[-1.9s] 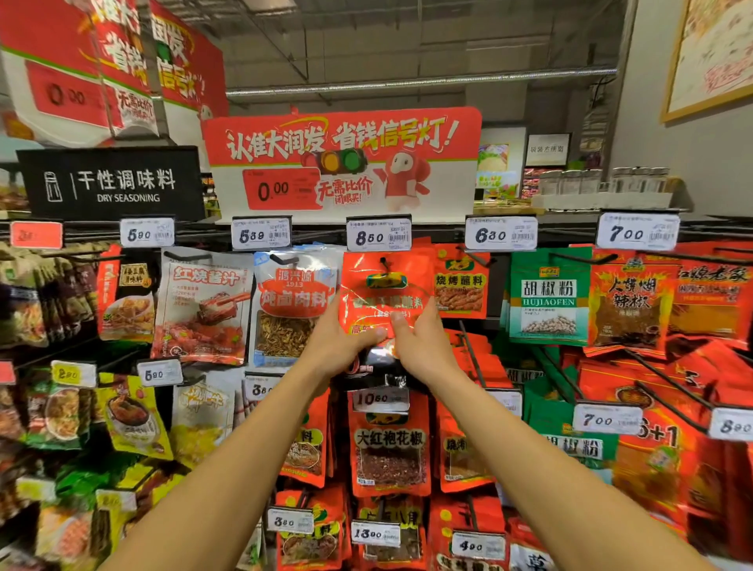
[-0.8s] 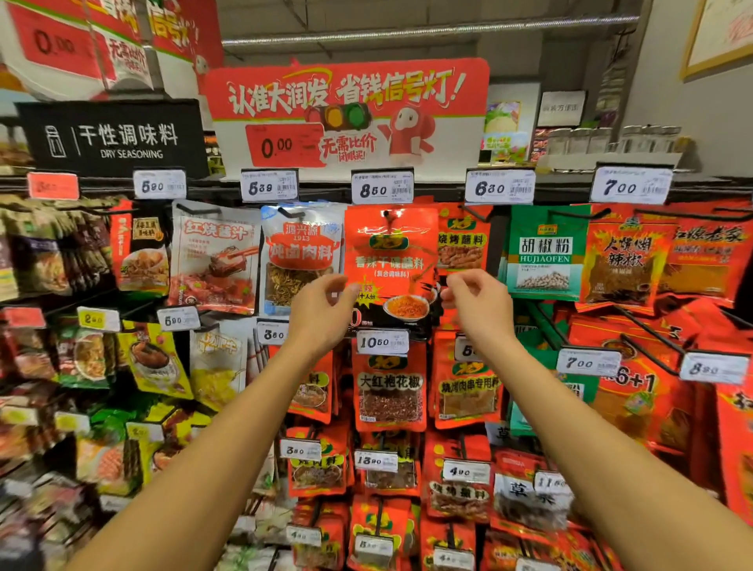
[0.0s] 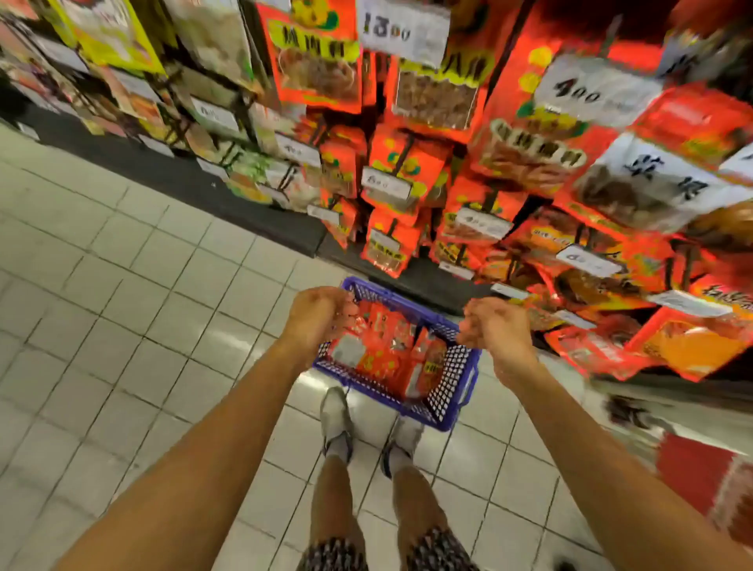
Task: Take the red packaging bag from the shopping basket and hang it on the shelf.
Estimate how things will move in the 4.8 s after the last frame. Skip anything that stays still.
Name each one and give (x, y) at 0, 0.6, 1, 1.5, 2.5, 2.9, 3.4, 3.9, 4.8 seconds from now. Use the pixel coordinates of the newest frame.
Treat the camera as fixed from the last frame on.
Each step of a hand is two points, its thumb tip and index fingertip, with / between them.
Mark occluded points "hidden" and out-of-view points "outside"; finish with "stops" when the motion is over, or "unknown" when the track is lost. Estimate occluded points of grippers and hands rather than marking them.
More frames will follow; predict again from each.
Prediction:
red and black spicy seasoning packet: hidden (382, 333) (383, 328) (369, 344) (348, 350) (350, 355) (361, 349) (341, 334) hidden
red and black spicy seasoning packet: hidden (422, 350) (422, 350) (420, 351) (419, 352) (408, 368) (386, 338) (372, 327) hidden
left hand: (343, 307)/(353, 309) (347, 362)/(350, 359) (346, 362)/(351, 359) (361, 362)/(360, 350) (348, 355)/(345, 347) (350, 361)/(346, 353) (363, 349)/(362, 346) (353, 335)/(356, 327) unknown
right hand: (466, 316)/(461, 324) (393, 367)/(396, 365) (383, 348)/(390, 328) (380, 352)/(378, 343) (414, 362)/(415, 351) (421, 357)/(420, 350) (388, 357)/(391, 358) (388, 312)/(403, 301) unknown

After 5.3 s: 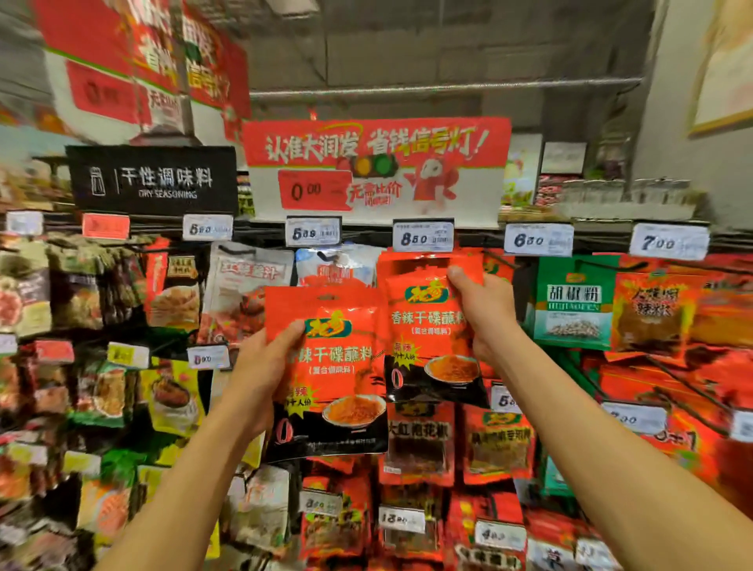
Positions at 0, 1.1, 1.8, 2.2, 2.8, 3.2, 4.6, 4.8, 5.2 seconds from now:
red and black spicy seasoning packet: (327, 371) (415, 327) (418, 327) (416, 307) (417, 310) (419, 297) stops
left hand: (302, 325)/(310, 323) (396, 267)/(397, 280) (399, 292)/(374, 279) (411, 347)/(403, 314) (407, 359)/(391, 327) (372, 341)/(372, 334) unknown
right hand: (450, 269)/(446, 278) (453, 260)/(449, 276) (446, 283)/(466, 278) (424, 321)/(464, 286) (421, 344)/(462, 312) (490, 338)/(482, 345) outside outside outside

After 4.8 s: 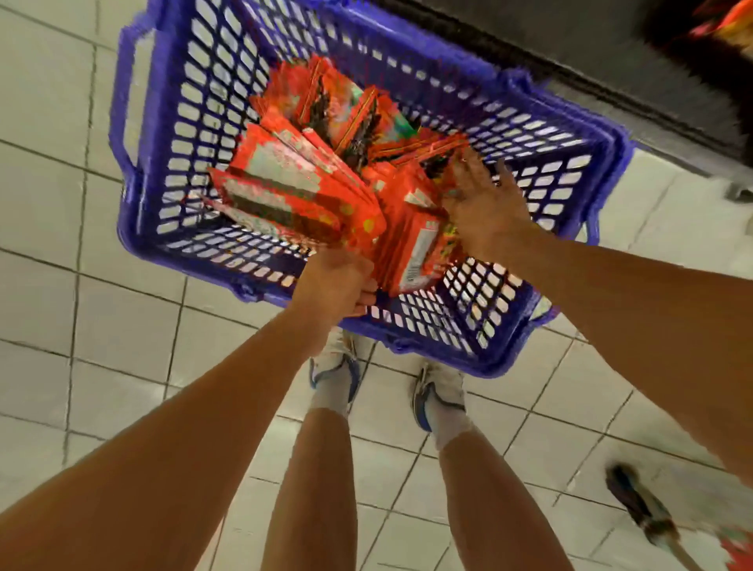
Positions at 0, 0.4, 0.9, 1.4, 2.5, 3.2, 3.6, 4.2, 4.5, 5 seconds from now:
red barbecue seasoning packet: (447, 224) (431, 213) (325, 229) (316, 243) hidden hidden hidden hidden hidden hidden
red barbecue seasoning packet: hidden hidden (418, 232) (443, 212) hidden hidden hidden hidden hidden hidden
red barbecue seasoning packet: hidden hidden (454, 199) (484, 270) hidden hidden hidden hidden hidden hidden
left hand: (362, 265)/(370, 270) (393, 264)/(388, 229) (303, 229)/(302, 205) (279, 202)/(287, 181) unknown
right hand: (460, 221)/(444, 187) (472, 208)/(471, 201) (428, 208)/(423, 237) (470, 245)/(473, 220) unknown

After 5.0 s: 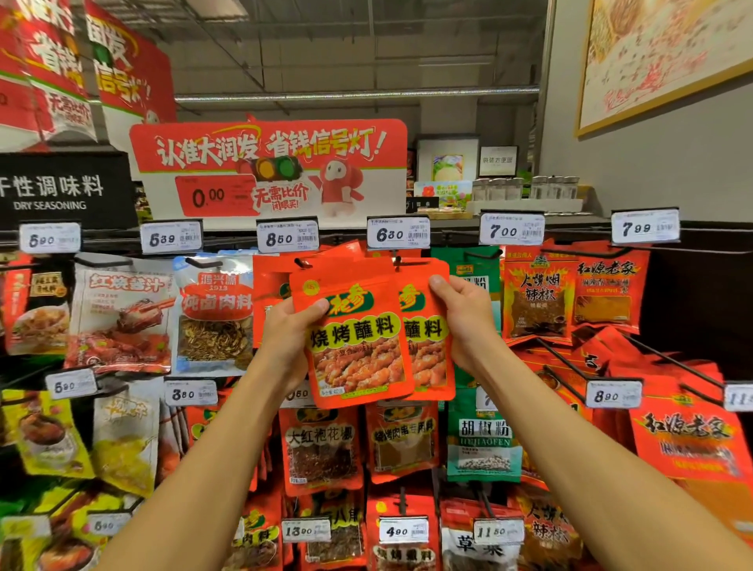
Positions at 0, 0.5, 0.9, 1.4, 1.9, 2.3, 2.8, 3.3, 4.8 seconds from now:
red barbecue seasoning packet: (353, 333) (340, 335) (367, 336) (402, 318) (402, 319) (404, 303) (400, 299) (403, 292) (403, 292)
red barbecue seasoning packet: (421, 332) (411, 316) (430, 319) hidden hidden hidden hidden hidden hidden
left hand: (329, 305)/(333, 298) (318, 308)/(323, 301) (343, 292)/(353, 299) (373, 261)/(380, 279) (388, 318)/(356, 291) (399, 313)/(383, 294) (383, 318)/(370, 307) (373, 341)/(387, 341) outside
right hand: (430, 281)/(418, 289) (426, 260)/(428, 291) (436, 257)/(434, 268) (423, 253)/(424, 286) (420, 298)/(448, 284) (416, 287)/(425, 294) (416, 288)/(426, 298) (468, 334)/(461, 337) outside

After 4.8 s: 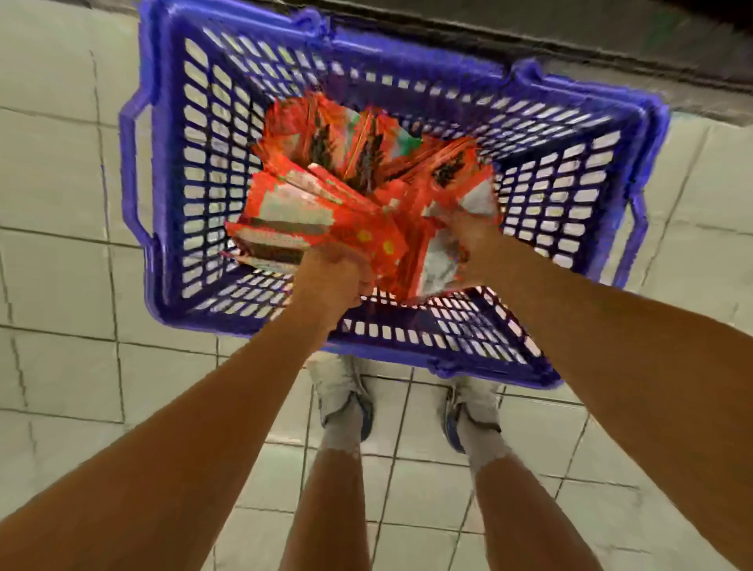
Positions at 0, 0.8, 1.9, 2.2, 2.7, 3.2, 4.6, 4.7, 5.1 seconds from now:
red barbecue seasoning packet: (433, 247) (455, 248) hidden hidden hidden hidden hidden hidden hidden
red barbecue seasoning packet: (468, 212) (499, 347) hidden hidden hidden hidden hidden hidden hidden
left hand: (349, 271)/(367, 264) (427, 267)/(430, 258) unknown
right hand: (428, 218)/(425, 231) (506, 289)/(483, 246) unknown

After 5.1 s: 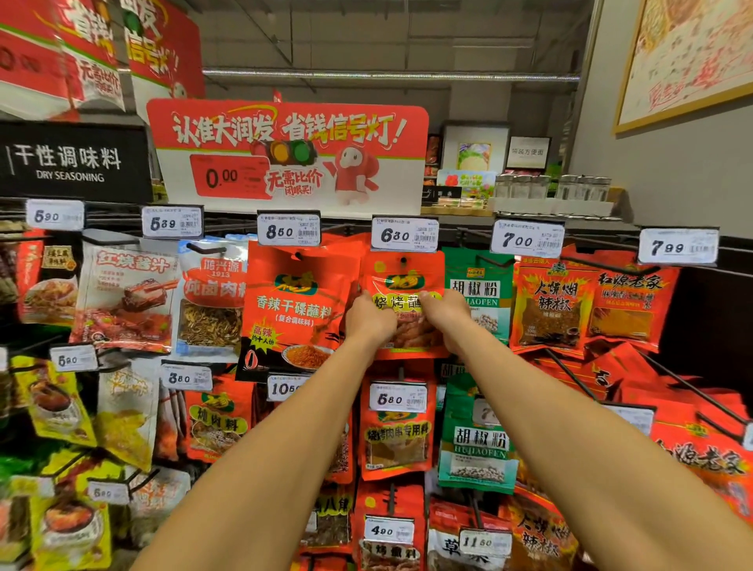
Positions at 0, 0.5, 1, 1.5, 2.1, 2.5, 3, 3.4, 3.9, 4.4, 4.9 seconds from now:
red barbecue seasoning packet: hidden hidden hidden outside outside outside outside outside (314, 388) (319, 351) (340, 347)
bunch of red barbecue seasoning packets: hidden hidden outside outside outside outside outside outside (419, 364) (405, 321) (418, 322)
left hand: (384, 315)/(376, 300) (346, 370)/(361, 373) outside outside outside outside outside outside (299, 387)/(297, 377) (307, 348)/(302, 340) (327, 342)/(323, 334)
right hand: (423, 291)/(423, 305) (469, 355)/(459, 363) outside outside outside outside outside outside (433, 313)/(428, 329) (419, 274)/(420, 290) (425, 263)/(427, 298)

